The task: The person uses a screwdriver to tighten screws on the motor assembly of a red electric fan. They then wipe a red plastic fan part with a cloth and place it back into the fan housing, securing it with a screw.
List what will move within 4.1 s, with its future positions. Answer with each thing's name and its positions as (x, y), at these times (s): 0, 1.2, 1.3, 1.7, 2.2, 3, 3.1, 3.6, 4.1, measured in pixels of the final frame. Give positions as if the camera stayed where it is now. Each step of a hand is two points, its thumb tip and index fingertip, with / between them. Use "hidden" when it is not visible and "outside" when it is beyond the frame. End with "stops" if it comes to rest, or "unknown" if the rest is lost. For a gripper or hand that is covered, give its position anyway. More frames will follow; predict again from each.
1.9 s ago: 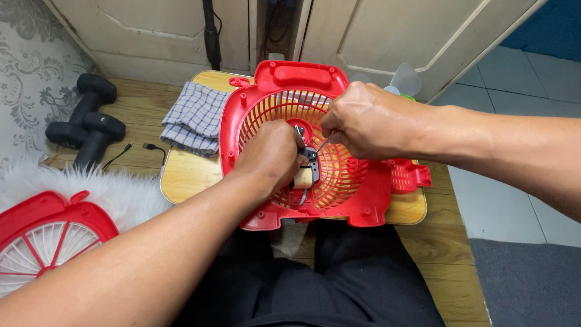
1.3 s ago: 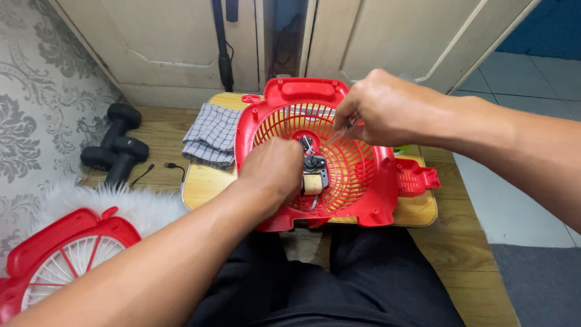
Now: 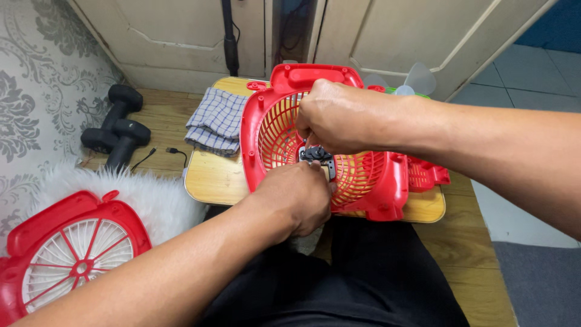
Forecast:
red fan housing with motor: (322, 145) (324, 147) (325, 146) (325, 153) (323, 155) (328, 158) (326, 157) (323, 149) (325, 150)
clear-handled screwdriver: (310, 137) (389, 93) (431, 97) (410, 163) hidden hidden hidden hidden hidden
left hand: (332, 189)/(314, 195) (330, 187)/(311, 194) (325, 188)/(310, 189) (313, 171)/(308, 138) (305, 164)/(311, 150) (306, 168)/(312, 156) (304, 168)/(311, 155) (320, 186)/(308, 162) (309, 197)/(302, 160)
right hand: (318, 138)/(311, 136) (380, 99)/(379, 87) (432, 109)/(434, 94) (406, 171)/(412, 161) (413, 152)/(412, 149) (341, 200)/(331, 163) (343, 201)/(328, 162) (333, 193)/(318, 151) (333, 197)/(324, 153)

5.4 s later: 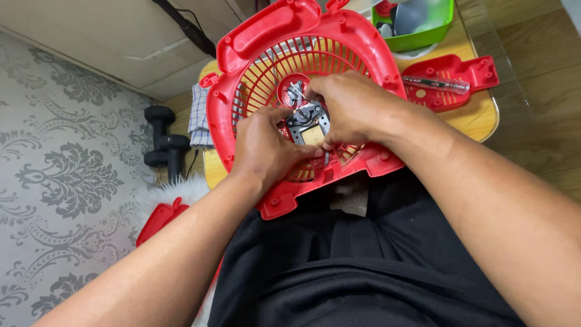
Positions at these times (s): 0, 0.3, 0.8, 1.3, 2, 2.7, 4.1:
red fan housing with motor: (304, 104) (303, 107) (296, 114) (289, 118) (286, 122) (290, 108) (290, 110)
clear-handled screwdriver: (434, 84) (434, 84) (434, 84) (434, 84) (434, 84) (434, 84) (421, 85)
red plastic motor cover: (445, 82) (445, 82) (445, 82) (445, 82) (445, 82) (445, 82) (433, 93)
left hand: (318, 156)/(287, 112) (318, 157)/(288, 114) (311, 167)/(295, 136) (308, 163)/(291, 127) (313, 155)/(296, 119) (311, 149)/(290, 103) (311, 148)/(291, 105)
right hand: (326, 147)/(310, 99) (323, 137)/(314, 105) (323, 137)/(312, 102) (326, 136)/(320, 103) (321, 127)/(316, 114) (424, 18)/outside (421, 91)/(419, 70)

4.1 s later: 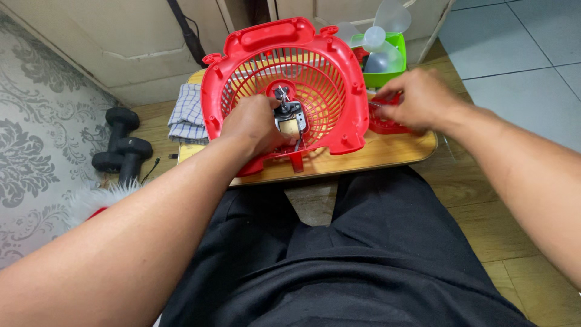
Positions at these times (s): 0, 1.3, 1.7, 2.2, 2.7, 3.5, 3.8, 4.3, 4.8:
red fan housing with motor: (286, 98) (267, 107) stops
clear-handled screwdriver: (383, 104) (335, 18) (388, 34) (384, 127) (373, 137) stops
red plastic motor cover: (390, 116) (327, 62) (258, 80) (254, 82) (246, 72) (268, 74) (253, 96) (216, 97) (227, 118)
blue and white checked cloth: (187, 114) (187, 114) (187, 114) (187, 114) (187, 114) (187, 114) (188, 115) (134, 90) (167, 88)
left hand: (293, 144)/(278, 108) (296, 42)/(304, 60) (236, 58)/(264, 59) (222, 56)/(249, 57) (209, 45)/(245, 44) (196, 102)/(185, 123) (188, 116)/(178, 127) (94, 82)/(122, 63) (180, 63)/(195, 65)
right hand: (382, 113)/(381, 97) (308, 78)/(360, 76) (376, 34)/(373, 46) (372, 104)/(377, 98) (340, 23)/(349, 22) (277, 65)/(277, 67) (265, 85)/(265, 87) (232, 71)/(232, 86) (224, 89)/(238, 93)

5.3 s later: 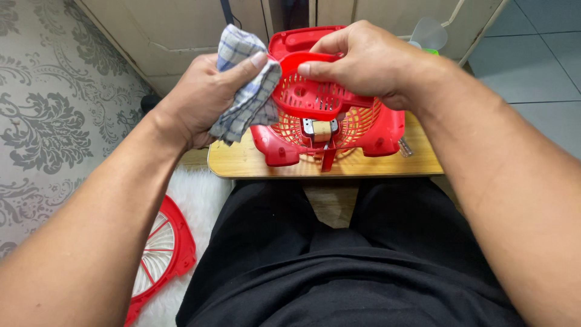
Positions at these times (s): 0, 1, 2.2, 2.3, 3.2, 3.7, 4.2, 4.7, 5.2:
red plastic motor cover: (313, 88) (323, 93) (322, 88) (326, 89) (315, 74) (334, 77) (335, 86) (341, 74) (331, 104)
blue and white checked cloth: (245, 84) (261, 93) (297, 80) (299, 75) (307, 76) (311, 87) (335, 103) (338, 102) (317, 142)
left hand: (257, 56)/(271, 73) (276, 68)/(287, 82) (292, 79)/(281, 51) (295, 75)/(286, 49) (306, 76)/(300, 69) (303, 76)/(304, 63) (338, 100)/(339, 92) (349, 87)/(355, 76) (329, 132)/(342, 120)
right hand: (307, 71)/(305, 69) (315, 80)/(322, 72) (328, 42)/(304, 61) (329, 38)/(303, 59) (312, 41)/(306, 48) (344, 38)/(305, 48) (341, 58)/(308, 68) (348, 47)/(320, 67) (335, 78)/(304, 93)

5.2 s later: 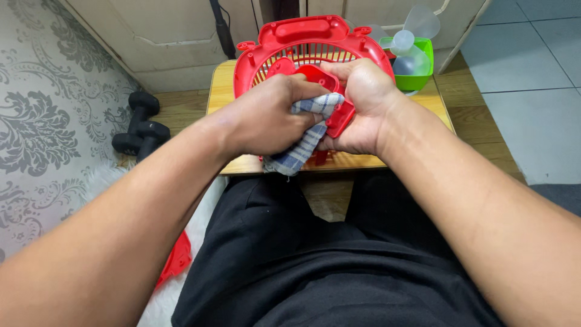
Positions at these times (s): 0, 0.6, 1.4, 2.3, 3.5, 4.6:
red plastic motor cover: (322, 91) (323, 66) (335, 63) (327, 52) (351, 15) (342, 19)
blue and white checked cloth: (304, 132) (307, 117) (316, 93) (302, 84) (283, 78) (261, 83)
left hand: (320, 120)/(334, 108) (316, 111)/(329, 78) (316, 82)/(335, 54) (305, 83)/(307, 62) (266, 41)/(274, 39) (252, 44)/(278, 40)
right hand: (325, 63)/(294, 79) (325, 35)/(289, 53) (326, 31)/(301, 41) (322, 1)/(301, 26) outside (334, 17)/(323, 6)

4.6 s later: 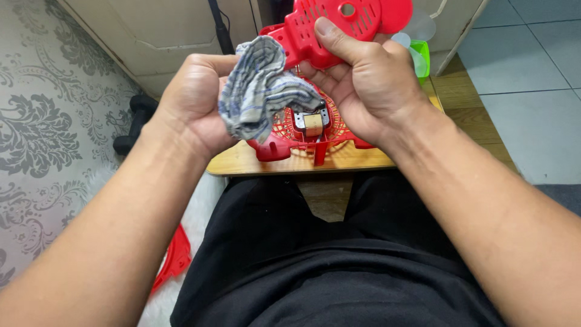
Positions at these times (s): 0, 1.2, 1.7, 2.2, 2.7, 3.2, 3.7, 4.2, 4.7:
red plastic motor cover: (336, 25) (327, 28) (343, 23) (339, 38) (336, 34) (320, 57) (302, 70) (297, 74) (333, 56)
blue and white checked cloth: (259, 89) (283, 111) (287, 95) (277, 100) (269, 111) (290, 95) (271, 84) (264, 92) (291, 109)
left hand: (249, 51)/(274, 47) (271, 52)/(292, 50) (263, 66)/(288, 60) (262, 70)/(281, 60) (266, 80)/(286, 86) (270, 74)/(291, 68) (249, 54)/(260, 46) (257, 56)/(264, 51) (275, 65)/(274, 62)
right hand: (328, 24)/(318, 14) (336, 14)/(323, 7) (311, 32)/(319, 22) (327, 63)/(313, 42) (369, 17)/(347, 21) (310, 89)/(301, 59) (327, 89)/(313, 74) (321, 83)/(314, 80) (296, 84)/(341, 26)

